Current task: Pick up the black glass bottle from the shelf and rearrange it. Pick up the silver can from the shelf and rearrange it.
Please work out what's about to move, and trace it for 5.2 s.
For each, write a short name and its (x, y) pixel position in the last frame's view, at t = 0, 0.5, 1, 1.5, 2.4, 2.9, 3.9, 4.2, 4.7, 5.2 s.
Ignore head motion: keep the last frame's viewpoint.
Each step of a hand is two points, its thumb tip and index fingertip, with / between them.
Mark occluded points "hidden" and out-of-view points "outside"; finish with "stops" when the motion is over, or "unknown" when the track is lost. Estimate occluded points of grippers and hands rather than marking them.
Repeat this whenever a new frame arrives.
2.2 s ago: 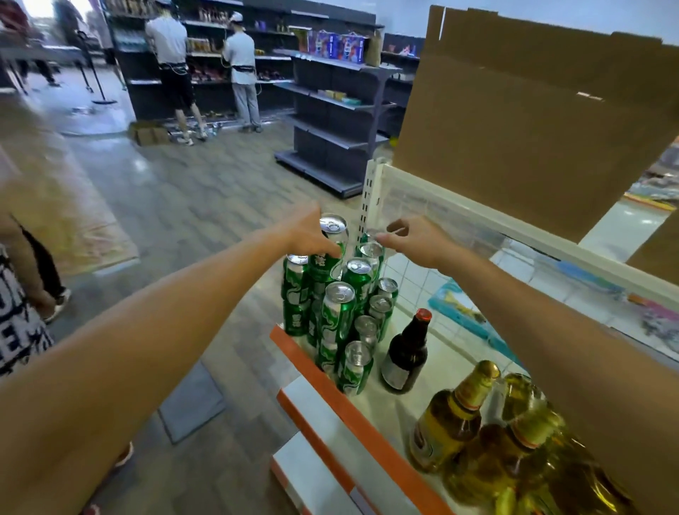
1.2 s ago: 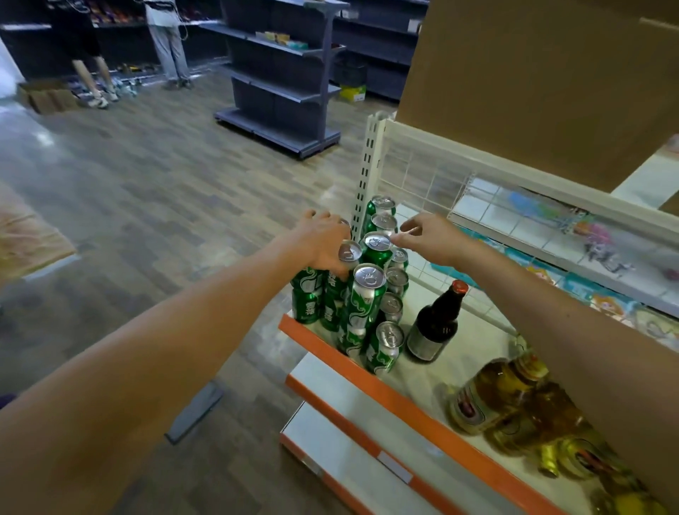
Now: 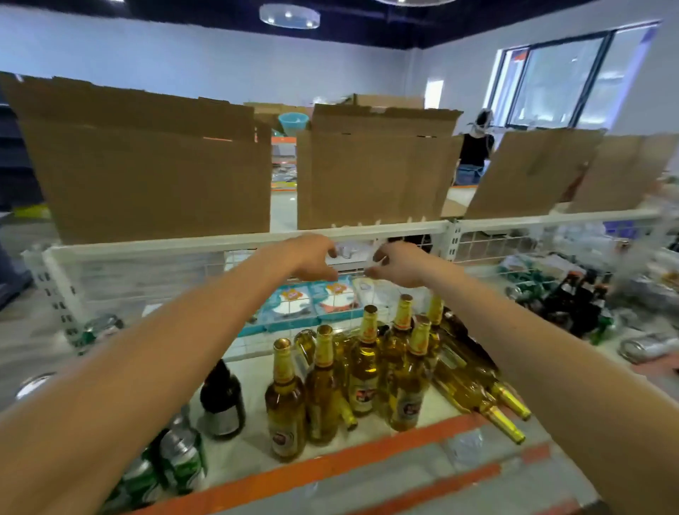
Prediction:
silver beer can: (647, 347) (647, 347) (647, 347) (647, 347) (647, 347) (652, 343) outside stops
silver beer can: hidden hidden hidden hidden (661, 300) (661, 300) (661, 300) (661, 300) (653, 296) outside
left hand: (338, 275)/(334, 255) (547, 323)/(536, 294) outside outside (665, 337)/(652, 322) (659, 349)/(634, 335) (664, 264)/(657, 262) (647, 274)/(640, 271) (642, 277)/(632, 279) (651, 275)/(642, 276)
right hand: (362, 271)/(375, 258) (587, 338)/(611, 340) outside outside outside outside/(651, 331) (669, 277)/(663, 270) (652, 293)/(638, 282) (647, 300)/(631, 288) (676, 286)/(672, 278)

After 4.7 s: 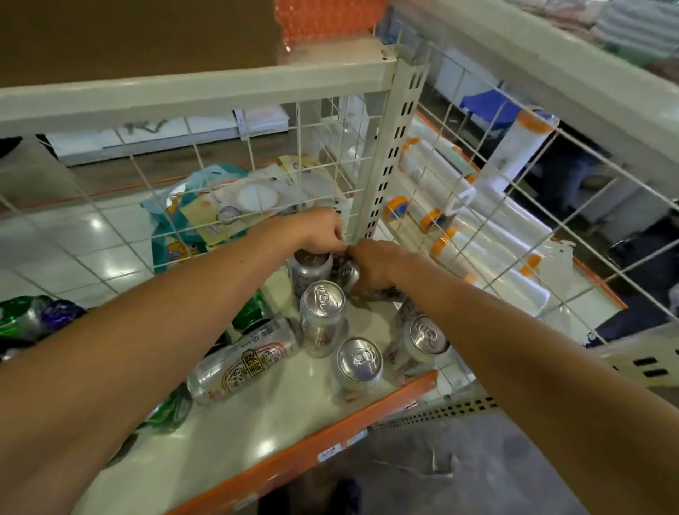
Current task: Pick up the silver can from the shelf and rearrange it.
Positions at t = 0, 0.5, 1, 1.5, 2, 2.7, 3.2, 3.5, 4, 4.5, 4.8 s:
silver beer can: (366, 281) (394, 272) (373, 279) (381, 292) (383, 285) stops
silver beer can: hidden (347, 262) (347, 262) (347, 262) (347, 262) (332, 253) (353, 253) (350, 255) (356, 249) stops
silver beer can: (244, 361) (244, 361) (244, 361) (244, 361) (244, 361) (244, 361) (244, 361) (244, 361) (244, 361) (231, 370) (243, 356)
left hand: (346, 247)/(339, 246) (358, 244)/(353, 241) (360, 242)/(355, 237) (357, 237)/(344, 233) (345, 239)/(332, 229) (332, 237)/(323, 240) (335, 238)/(339, 238) (330, 237)/(334, 237) (223, 325)/(215, 331) (213, 386)/(198, 376) (176, 379)/(176, 388)
right hand: (349, 294)/(346, 257) (388, 275)/(397, 250) (374, 279)/(386, 252) (365, 257)/(377, 244) (353, 243)/(370, 248) (340, 235)/(351, 240) (346, 240)/(366, 229) (345, 249)/(362, 232) (255, 301)/(256, 263) (235, 391)/(229, 348) (215, 398)/(206, 350)

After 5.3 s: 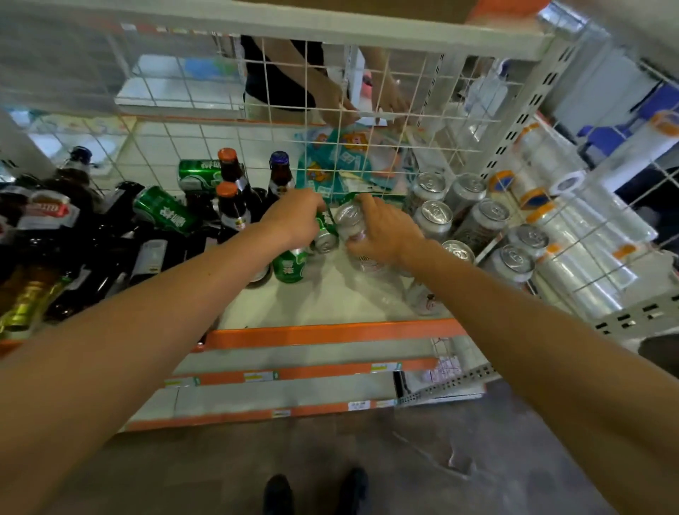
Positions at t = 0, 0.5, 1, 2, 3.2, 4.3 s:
silver beer can: (356, 234) (394, 260) (395, 267) (398, 273) stops
green soda can: (361, 216) (361, 216) (361, 216) (361, 216) (367, 198) outside
left hand: (307, 223)/(320, 209) (386, 284)/(378, 266) (355, 248)/(360, 230) (333, 219)/(337, 214) (343, 210)/(344, 206) outside
right hand: (347, 242)/(359, 201) (391, 264)/(405, 228) (402, 267)/(396, 228) (368, 224)/(378, 212) (356, 196)/(371, 187) outside

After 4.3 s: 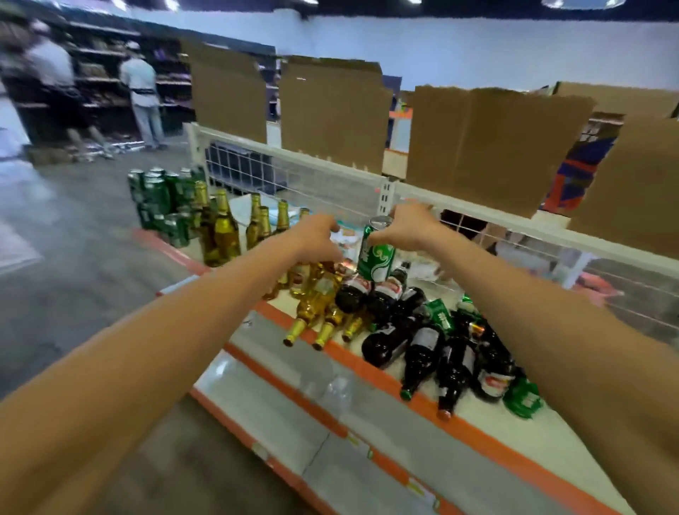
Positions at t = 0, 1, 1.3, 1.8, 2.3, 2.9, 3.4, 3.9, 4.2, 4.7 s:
green soda can: (376, 251) (162, 206) (165, 197) (187, 226) (189, 232) stops
left hand: (345, 255)/(338, 224) (172, 211)/(153, 203) (176, 195)/(159, 198) (193, 227)/(181, 223) (194, 231)/(179, 226) (244, 147)/(244, 143) (351, 202)/(354, 190) (462, 290)/(466, 274) (478, 295)/(484, 281) (469, 296)/(476, 283)
right hand: (360, 240)/(389, 242) (147, 202)/(165, 198) (153, 180)/(169, 179) (167, 178)/(176, 175) (179, 180)/(189, 178) (244, 153)/(261, 152) (368, 206)/(389, 206) (504, 312)/(522, 326) (546, 312)/(561, 322) (509, 287)/(520, 295)

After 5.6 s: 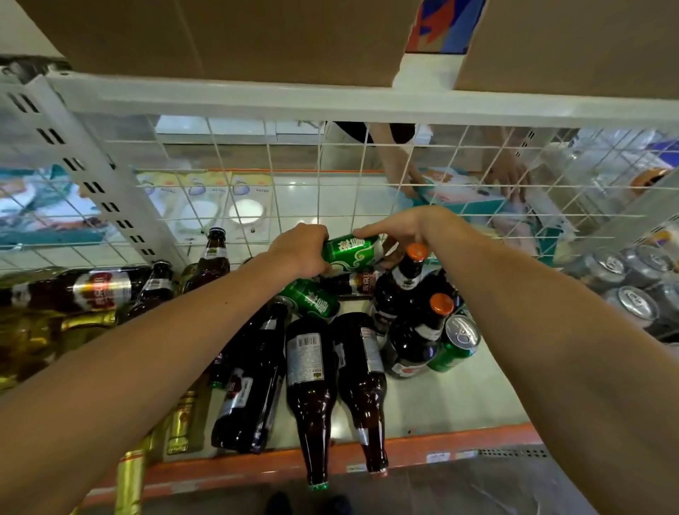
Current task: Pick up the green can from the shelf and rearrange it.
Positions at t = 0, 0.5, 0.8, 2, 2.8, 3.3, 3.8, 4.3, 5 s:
green soda can: (353, 251) (339, 264) (312, 254) hidden hidden outside outside outside outside
left hand: (331, 269)/(324, 241) (302, 278)/(293, 240) (259, 269)/(244, 227) unknown
right hand: (346, 244)/(364, 257) (328, 256)/(350, 230) (304, 254)/(320, 215) unknown

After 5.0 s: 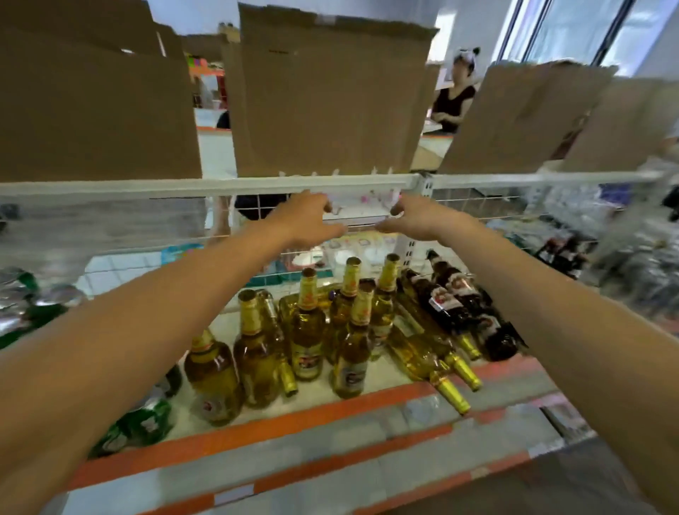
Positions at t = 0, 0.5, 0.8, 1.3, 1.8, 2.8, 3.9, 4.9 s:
green soda can: hidden (485, 285) (485, 285) (485, 285) (481, 279) (480, 271) (413, 203) outside
left hand: (351, 228)/(331, 212) (564, 279)/(530, 251) (586, 279)/(557, 256) (510, 257)/(495, 242) (478, 273)/(464, 260) (474, 268)/(461, 254) (368, 234)/(340, 209) outside
right hand: (373, 223)/(391, 213) (606, 275)/(616, 280) (614, 284)/(623, 284) (535, 268)/(549, 275) (490, 288)/(491, 276) (487, 281)/(488, 265) (408, 191)/(410, 177) outside

